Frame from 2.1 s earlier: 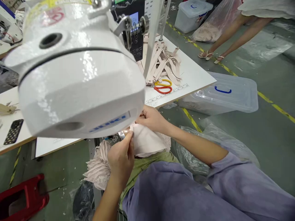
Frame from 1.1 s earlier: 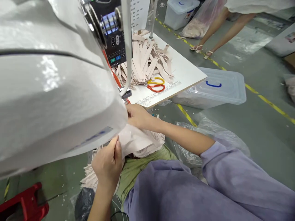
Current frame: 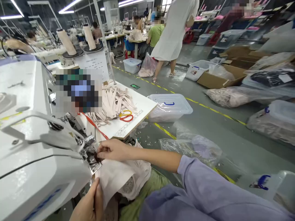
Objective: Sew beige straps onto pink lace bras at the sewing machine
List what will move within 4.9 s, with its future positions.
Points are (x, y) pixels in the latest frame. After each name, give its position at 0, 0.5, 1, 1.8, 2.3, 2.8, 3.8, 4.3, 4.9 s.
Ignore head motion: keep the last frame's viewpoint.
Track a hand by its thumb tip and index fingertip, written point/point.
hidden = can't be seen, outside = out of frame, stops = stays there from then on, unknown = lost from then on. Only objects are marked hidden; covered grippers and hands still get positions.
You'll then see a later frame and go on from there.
pink lace bra: (116, 177) (119, 192) outside (119, 196) (145, 204) (136, 206) (131, 212) (117, 208) (113, 211)
beige strap: hidden hidden hidden hidden hidden hidden (114, 189) (103, 176) hidden
left hand: (96, 189)/(99, 178) (95, 202)/(95, 192) (113, 217)/(117, 219) outside (141, 201)/(140, 213) (119, 193)/(120, 208) (119, 205)/(118, 201) (96, 198)/(101, 184) (96, 199)/(102, 185)
right hand: (97, 159)/(98, 156) (105, 170)/(107, 170) outside (157, 178)/(156, 177) (116, 115)/(118, 118) unknown

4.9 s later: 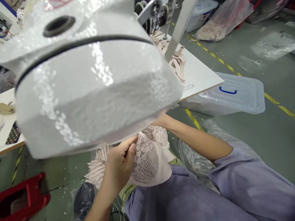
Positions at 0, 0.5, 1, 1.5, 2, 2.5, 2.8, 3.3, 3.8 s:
pink lace bra: (148, 161) (148, 159) (149, 157) (147, 147) (150, 147) (151, 142) (153, 141) (153, 138) (150, 140)
left hand: (133, 145)/(137, 137) (133, 140)/(135, 133) (132, 139)/(133, 132) (130, 144)/(133, 136) (132, 144)/(135, 136) (140, 145)/(131, 133) (149, 144)/(140, 130) (145, 142)/(139, 128) (134, 141)/(119, 129)
right hand: (131, 116)/(133, 117) (131, 116)/(135, 116) (131, 116)/(135, 116) (130, 114)/(129, 113) (131, 114)/(131, 113) (133, 114)/(132, 114) (133, 115)/(133, 115) (134, 113)/(133, 112) (139, 112)/(138, 109)

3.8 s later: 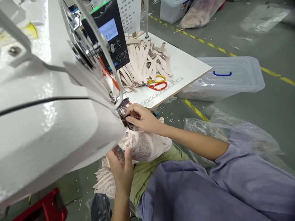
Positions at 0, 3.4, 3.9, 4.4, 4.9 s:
pink lace bra: (142, 145) hidden (185, 137) (148, 156) (138, 160)

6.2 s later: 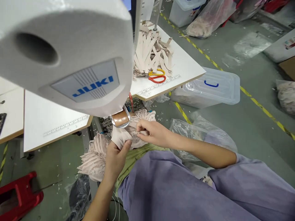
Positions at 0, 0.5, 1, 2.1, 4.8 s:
pink lace bra: (128, 136) (133, 134) (134, 131) (126, 127) (131, 123)
left hand: (130, 140)/(130, 136) (135, 139)/(134, 141) (136, 134)/(134, 134) (120, 134)/(122, 122) (124, 128)/(119, 112)

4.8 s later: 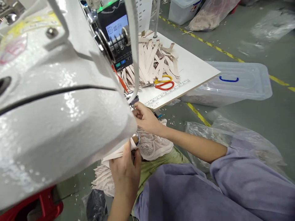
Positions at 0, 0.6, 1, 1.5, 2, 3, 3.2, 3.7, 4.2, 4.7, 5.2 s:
pink lace bra: (142, 145) (143, 156) (144, 154) (143, 158) (142, 158) (148, 153) (144, 155) (142, 157) (141, 157) (143, 148) (153, 151)
red and yellow scissors: (161, 83) (161, 83) (161, 83) (161, 83) (161, 83) (163, 95) (162, 110) (156, 161) (162, 168) (158, 155) (161, 89)
left hand: (136, 150)/(128, 134) (164, 175)/(153, 158) (142, 156)/(142, 167) (138, 156)/(141, 164) (139, 157)/(141, 168) (129, 156)/(133, 162) (130, 155)/(135, 161) (132, 156)/(138, 163) (129, 158)/(130, 167) (133, 153)/(133, 157) (138, 153)/(137, 161)

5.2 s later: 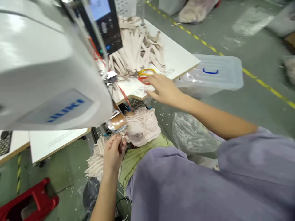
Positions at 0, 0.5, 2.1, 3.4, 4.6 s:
pink lace bra: (136, 132) (134, 135) (124, 129) (126, 128) (147, 136)
left hand: (123, 135)/(122, 143) (121, 145)/(120, 140) (124, 134)/(114, 121) (123, 134)/(115, 120) (141, 156)/(140, 142)
right hand: (145, 95)/(142, 89) (136, 123)/(136, 124) (112, 105)/(108, 105) (120, 104)/(119, 104) (143, 133)/(143, 136)

